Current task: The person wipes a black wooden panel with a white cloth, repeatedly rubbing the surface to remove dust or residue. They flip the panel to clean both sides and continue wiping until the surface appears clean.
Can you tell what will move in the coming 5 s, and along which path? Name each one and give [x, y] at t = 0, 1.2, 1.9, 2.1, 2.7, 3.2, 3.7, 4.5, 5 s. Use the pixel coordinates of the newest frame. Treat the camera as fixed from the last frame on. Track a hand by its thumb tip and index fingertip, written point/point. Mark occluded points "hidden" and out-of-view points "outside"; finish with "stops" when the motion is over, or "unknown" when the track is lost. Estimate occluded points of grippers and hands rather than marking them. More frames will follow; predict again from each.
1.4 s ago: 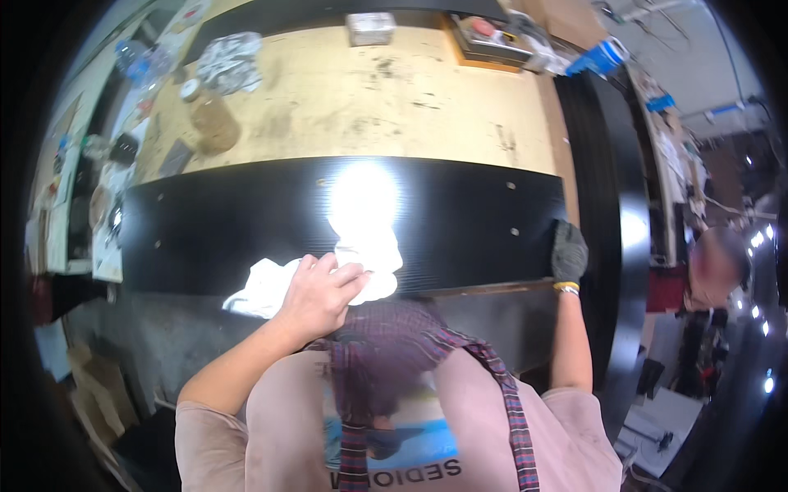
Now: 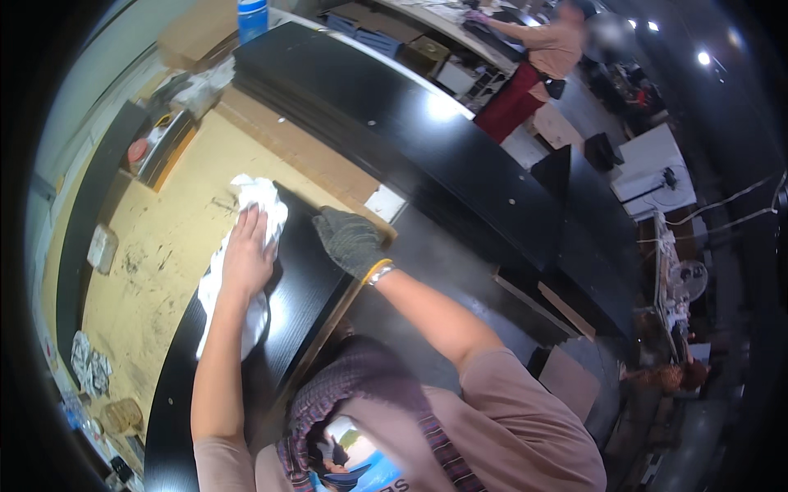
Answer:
white wiping cloth: [240, 258] [224, 280] [225, 445] [236, 491] [204, 484] [190, 485] [187, 481] outside outside
white-capped bottle of amber liquid: [121, 416] [121, 416] [121, 416] [121, 416] [104, 401] [117, 468] [97, 433] [97, 422] [105, 428]
black wooden panel: [240, 338] [238, 340] [214, 370] [209, 404] [209, 404] [209, 404] [209, 404] [209, 404] [204, 417]
left hand: [269, 246]/[262, 216] [244, 246]/[238, 223] [205, 458]/[194, 433] outside/[209, 482] [183, 489]/[175, 473] [170, 485]/[161, 470] [167, 479]/[157, 462] outside outside
right hand: [319, 223]/[327, 222] [336, 216]/[330, 206] [185, 352]/[173, 338] [161, 390]/[145, 372] [100, 380]/[98, 369] [131, 454]/[126, 454] [136, 451]/[129, 443] [100, 428]/[94, 415] [141, 419]/[143, 397]

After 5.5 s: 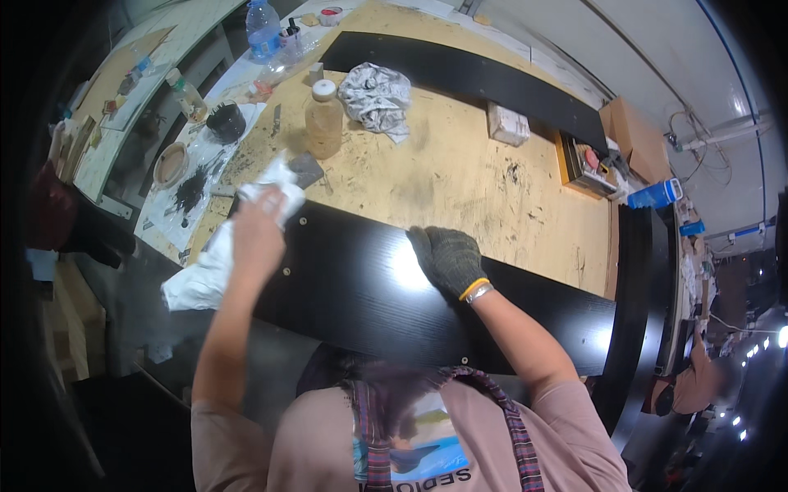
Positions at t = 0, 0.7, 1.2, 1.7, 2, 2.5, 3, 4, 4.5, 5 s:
white wiping cloth: [234, 240] [244, 290] [216, 284] [218, 252] [221, 253] [323, 263] [387, 315] [399, 304] [330, 254] [372, 259]
black wooden panel: [400, 289] [397, 290] [401, 289] [405, 292] [416, 297] [420, 302] [413, 297] [433, 297] [427, 298] [447, 296]
left hand: [272, 227]/[280, 202] [254, 282]/[256, 262] [236, 276]/[240, 255] [235, 224]/[241, 203] [235, 218]/[237, 203] [332, 268]/[344, 250] [389, 336]/[406, 314] [470, 299]/[478, 288] [368, 248]/[385, 232] [387, 284]/[410, 246]
right hand: [412, 231]/[428, 250] [410, 230]/[421, 245] [410, 237]/[414, 232] [407, 232]/[419, 248] [412, 230]/[422, 247] [409, 233]/[418, 246] [409, 230]/[420, 244] [526, 247]/[528, 238] [602, 314]/[608, 318] [601, 313]/[600, 315]

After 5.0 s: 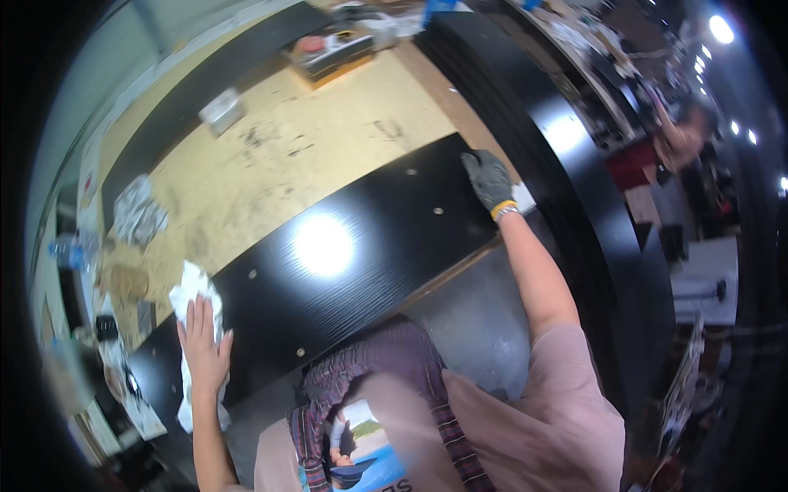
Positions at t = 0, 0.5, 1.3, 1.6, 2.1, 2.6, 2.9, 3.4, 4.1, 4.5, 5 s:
white wiping cloth: [197, 332] [358, 214] [395, 229] [395, 225] [401, 234] [326, 242] [256, 297] [286, 307] [269, 325] [269, 325] [285, 295]
black wooden panel: [314, 277] [337, 252] [359, 239] [363, 239] [361, 245] [346, 246] [320, 261] [294, 298] [288, 294] [284, 309] [338, 258]
thin metal scraper blade: hidden hidden hidden hidden hidden hidden hidden hidden [165, 382] [139, 381] [324, 261]
left hand: [228, 333]/[210, 296] [436, 227]/[446, 188] [451, 241]/[480, 226] [436, 252]/[467, 244] [451, 253]/[476, 244] [348, 264]/[372, 246] [285, 278]/[286, 261] [199, 331]/[191, 317] [168, 395]/[162, 391] [147, 395]/[144, 391] [303, 284]/[306, 270]
right hand: [466, 155]/[473, 155] [463, 169]/[464, 164] [458, 172]/[452, 168] [460, 173]/[456, 163] [456, 173]/[449, 165] [458, 173]/[457, 169] [472, 215]/[482, 193] [508, 219]/[514, 195] [494, 208]/[502, 194] [484, 214]/[491, 204] [466, 238]/[478, 217]

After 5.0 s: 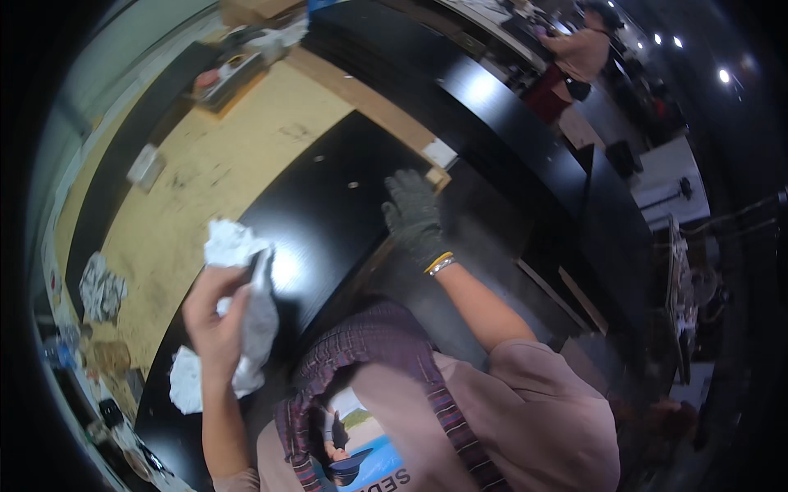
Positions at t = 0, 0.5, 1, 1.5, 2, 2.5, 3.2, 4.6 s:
white wiping cloth: [236, 314] [225, 284] [225, 284] [225, 284] [225, 284] [225, 284] [225, 284] [179, 379]
black wooden panel: [277, 264] [273, 315] stops
thin metal scraper blade: [252, 264] [396, 178] [404, 177] [416, 190] [360, 142] [360, 139] [289, 223] [181, 473]
left hand: [241, 292]/[238, 277] [377, 190]/[386, 181] [389, 194]/[396, 188] [397, 200]/[407, 193] [348, 152]/[346, 148] [337, 147]/[337, 145] [288, 241]/[284, 235] [186, 412]/[191, 411]
right hand: [391, 203]/[396, 180] [457, 276]/[456, 268] [453, 284]/[453, 285] [448, 287]/[447, 289] [451, 286]/[450, 289] [457, 281]/[456, 284] [415, 177]/[407, 166] [207, 388]/[190, 350]

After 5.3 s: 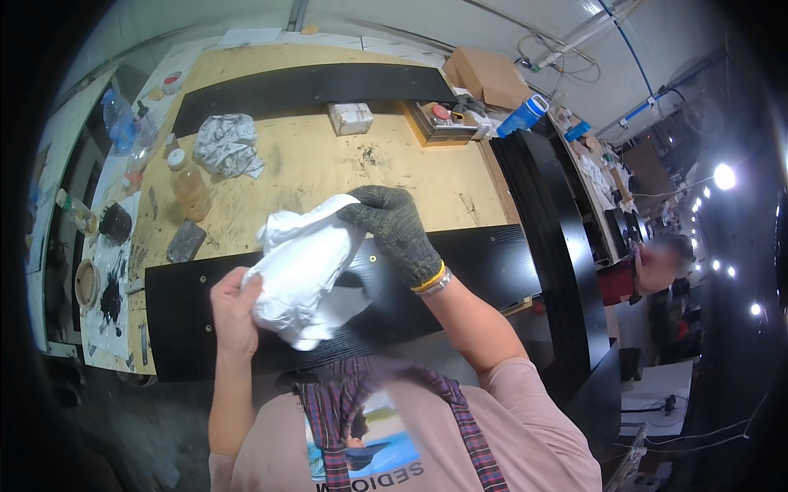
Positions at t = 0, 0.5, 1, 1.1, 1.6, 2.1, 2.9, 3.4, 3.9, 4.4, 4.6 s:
white wiping cloth: [302, 271] [324, 245] [344, 260] [349, 252] [250, 322] [165, 359] [214, 305] [222, 301] [162, 342] [156, 318] [191, 297]
white-capped bottle of amber liquid: [188, 187] [188, 187] [188, 187] [188, 187] [188, 187] [188, 185] [258, 186] [274, 161] [221, 197] [222, 210] [222, 210]
left hand: [259, 274]/[266, 278] [228, 311]/[217, 308] [273, 307]/[253, 245] [335, 299]/[329, 237] [168, 355]/[180, 320] [141, 396]/[146, 350] [194, 280]/[210, 263] [204, 275]/[222, 259] [118, 375]/[121, 352] [193, 306]/[175, 277] [260, 295]/[244, 259]
right hand: [340, 212]/[337, 208] [398, 187]/[395, 179] [400, 200]/[388, 182] [391, 201]/[375, 184] [298, 188]/[296, 196] [167, 196]/[178, 180] [226, 258]/[226, 244] [232, 233]/[235, 223] [195, 202]/[207, 191] [299, 224]/[310, 197] [345, 247]/[352, 241]

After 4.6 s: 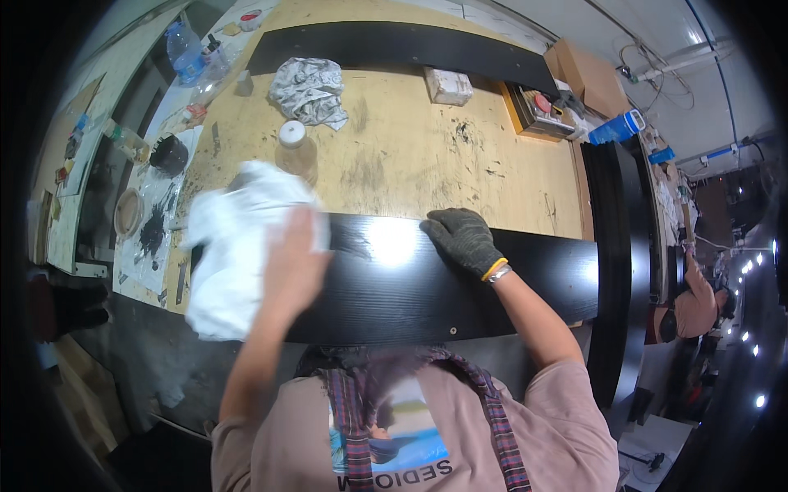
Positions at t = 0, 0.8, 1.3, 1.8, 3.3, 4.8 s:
white wiping cloth: [246, 246] [456, 255] [569, 273] [573, 276] [569, 231] [513, 236]
black wooden panel: [394, 280] [436, 254] [432, 260] [439, 254] [433, 258] [424, 269]
left hand: [323, 255]/[313, 214] [462, 313]/[493, 283] [556, 324]/[576, 313] [548, 315]/[574, 313] [569, 269]/[583, 258] [531, 255]/[533, 230]
right hand: [426, 225]/[434, 220] [583, 297]/[592, 297] [570, 305]/[572, 298] [566, 299]/[573, 293] [572, 302]/[574, 293] [579, 272]/[576, 276]

